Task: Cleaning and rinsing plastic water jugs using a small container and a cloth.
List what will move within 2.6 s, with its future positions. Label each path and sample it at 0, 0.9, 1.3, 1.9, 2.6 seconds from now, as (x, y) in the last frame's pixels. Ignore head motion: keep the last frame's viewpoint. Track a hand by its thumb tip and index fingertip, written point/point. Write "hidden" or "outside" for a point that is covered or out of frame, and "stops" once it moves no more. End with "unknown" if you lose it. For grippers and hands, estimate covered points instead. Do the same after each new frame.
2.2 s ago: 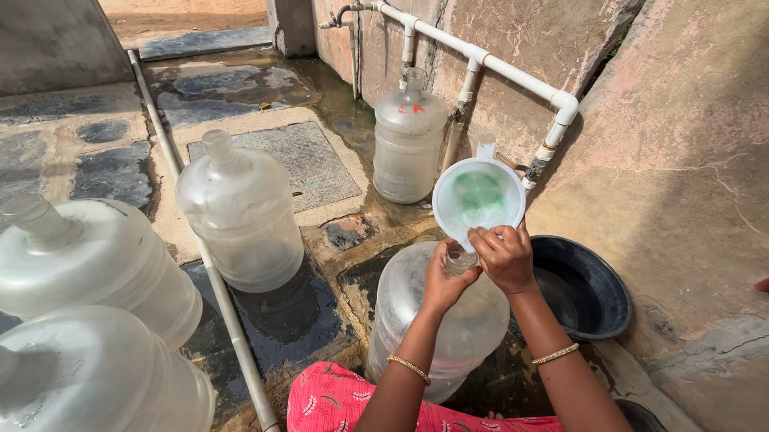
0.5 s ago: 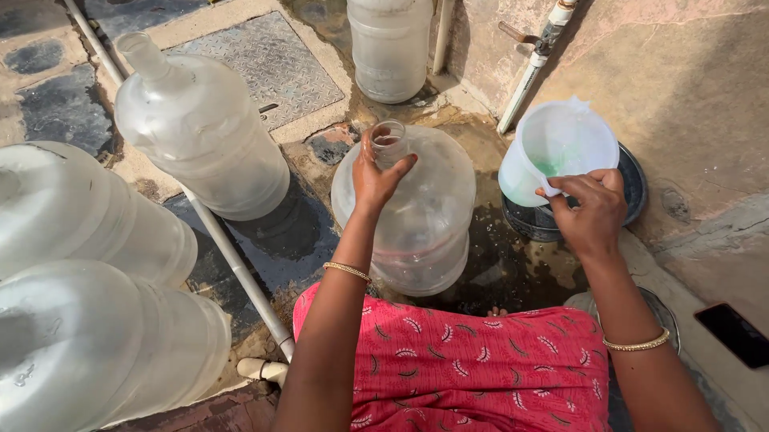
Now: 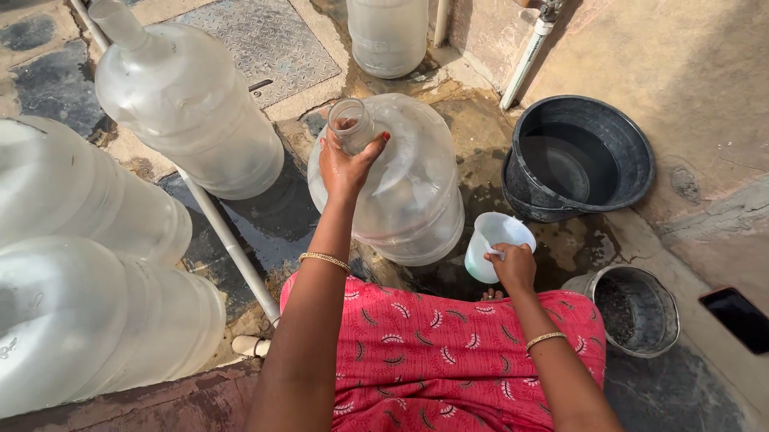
large clear plastic water jug: (390, 180) (399, 199) (426, 209) (449, 191) (443, 139)
left hand: (387, 139)/(355, 126) (406, 153)/(357, 141) (488, 174)/(445, 138) (432, 190)/(436, 156) (293, 128)/(296, 135)
right hand: (484, 258)/(492, 248) (449, 267)/(460, 254) (460, 187)/(501, 127) (490, 135)/(517, 119) (650, 91)/(640, 98)

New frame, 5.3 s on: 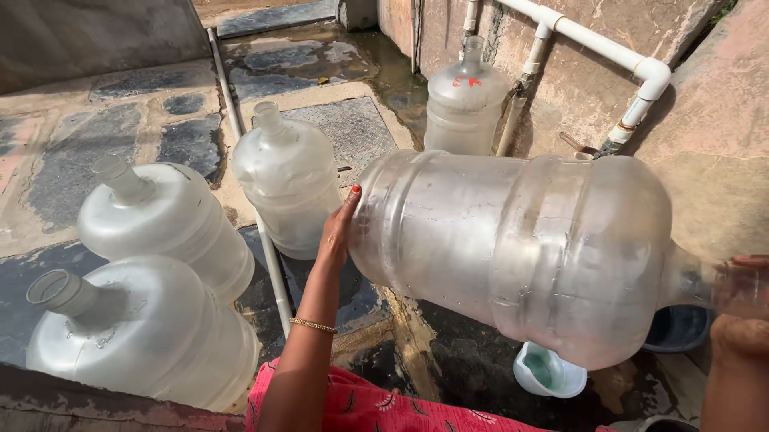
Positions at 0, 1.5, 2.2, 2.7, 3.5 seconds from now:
large clear plastic water jug: (511, 246) (424, 170) (435, 211) (425, 210) (486, 197)
left hand: (355, 196)/(350, 208) (432, 170)/(393, 96) (479, 187)/(443, 122) (427, 200)/(389, 126) (544, 248)/(504, 172)
right hand: (766, 289)/(751, 275) (538, 290)/(528, 279) (510, 324)/(497, 314) (496, 329)/(481, 319) (479, 314)/(461, 306)

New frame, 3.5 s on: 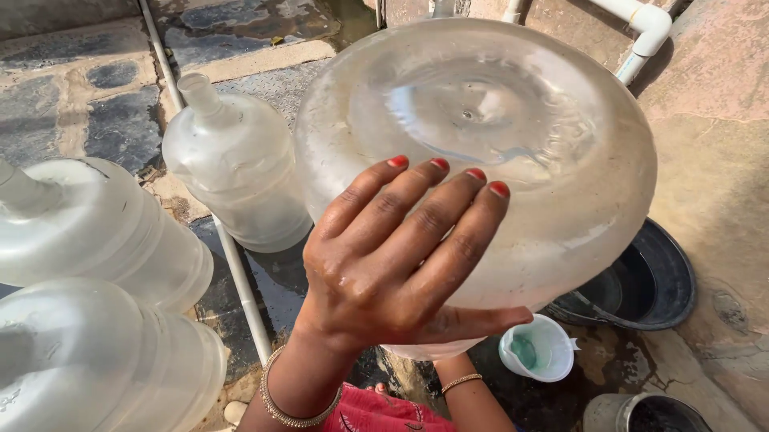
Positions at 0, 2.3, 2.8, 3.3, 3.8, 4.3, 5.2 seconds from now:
large clear plastic water jug: (469, 186) hidden (368, 282) (475, 268) (454, 306) (467, 281) (464, 309)
purple and teal toothbrush: hidden outside outside outside outside outside (637, 369)
right hand: (463, 304)/(443, 295) (656, 431)/(657, 425) (461, 338)/(437, 323) (634, 238)/(655, 240) (558, 304)/(566, 277) outside (660, 402)/(643, 370)

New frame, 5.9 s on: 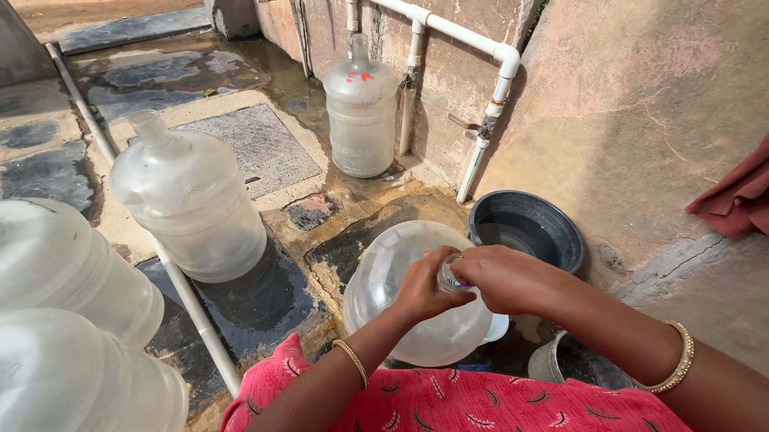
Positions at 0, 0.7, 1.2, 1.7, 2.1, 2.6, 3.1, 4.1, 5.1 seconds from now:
large clear plastic water jug: (415, 292) (426, 271) (430, 278) (418, 272) (392, 268) (397, 274) (395, 266) stops
purple and teal toothbrush: (484, 265) (459, 257) (462, 267) (436, 259) (427, 251) (425, 255) (429, 250) stops
left hand: (473, 302)/(463, 263) (469, 289)/(464, 255) (467, 296)/(466, 262) (455, 279)/(443, 248) (449, 277)/(446, 226) (455, 270)/(445, 254) (448, 265)/(441, 242) (457, 265)/(449, 248) (454, 270)/(446, 237)
right hand: (485, 290)/(462, 278) (458, 248)/(459, 248) (464, 251)/(468, 254) (437, 250)/(439, 250) (429, 248)/(428, 247) (437, 236)/(440, 247) (445, 227)/(446, 239) (440, 229)/(444, 238) (453, 221)/(443, 243)

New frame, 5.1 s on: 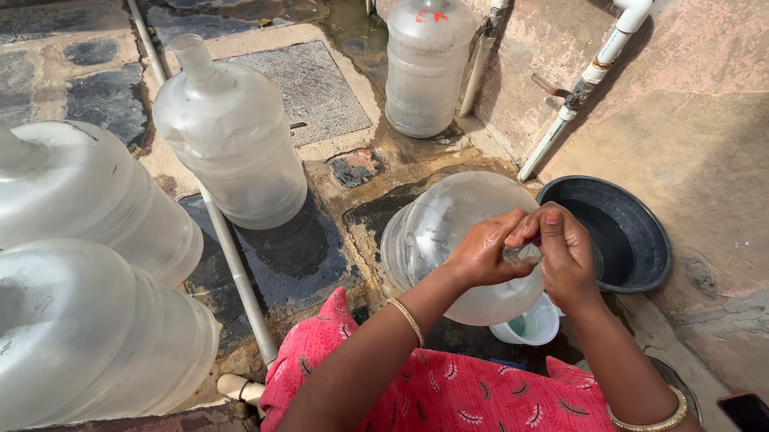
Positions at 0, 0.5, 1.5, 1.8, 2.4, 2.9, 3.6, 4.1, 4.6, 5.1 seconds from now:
large clear plastic water jug: (459, 247) (451, 244) (464, 244) (466, 244) (489, 250) (484, 243) (481, 244) (467, 242) (471, 249) (488, 242)
purple and teal toothbrush: (524, 244) (522, 246) (518, 253) (511, 252) (556, 256) (547, 262) hidden hidden (523, 263) hidden
left hand: (531, 265)/(529, 225) (530, 276)/(534, 229) (526, 278)/(534, 228) (519, 259)/(512, 223) (550, 278)/(551, 242) (537, 259)/(536, 219) (515, 258)/(512, 226) (525, 276)/(534, 224) (534, 284)/(527, 253) (534, 272)/(533, 248)
right hand: (555, 211)/(532, 234) (548, 215)/(527, 239) (554, 224)/(537, 256) (542, 213)/(522, 239) (633, 220)/(595, 250) (658, 247)/(608, 277) (534, 214)/(517, 240) (538, 218)/(518, 244) (561, 232)/(537, 261) (555, 237)/(534, 265)

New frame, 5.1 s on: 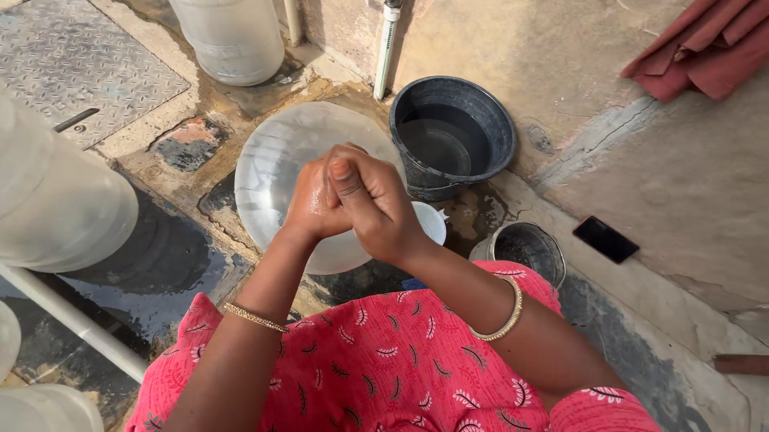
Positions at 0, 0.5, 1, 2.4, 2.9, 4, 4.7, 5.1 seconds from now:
large clear plastic water jug: (315, 187) (324, 179) (354, 176) (352, 191) (348, 193) (340, 187) (342, 191) (353, 194)
purple and teal toothbrush: hidden hidden hidden (371, 203) (393, 212) hidden (372, 183) (403, 192)
left hand: (371, 199)/(362, 174) (372, 186)/(361, 148) (398, 188)/(390, 149) (391, 203)/(377, 162) (400, 202)/(387, 182) (394, 190)/(379, 162) (390, 192)/(380, 122) (419, 194)/(409, 159)
right hand: (338, 165)/(343, 200) (361, 136)/(353, 170) (391, 143)/(376, 175) (378, 144)/(363, 176) (409, 146)/(393, 193) (383, 157)/(378, 192) (393, 131)/(382, 164) (455, 132)/(429, 176)

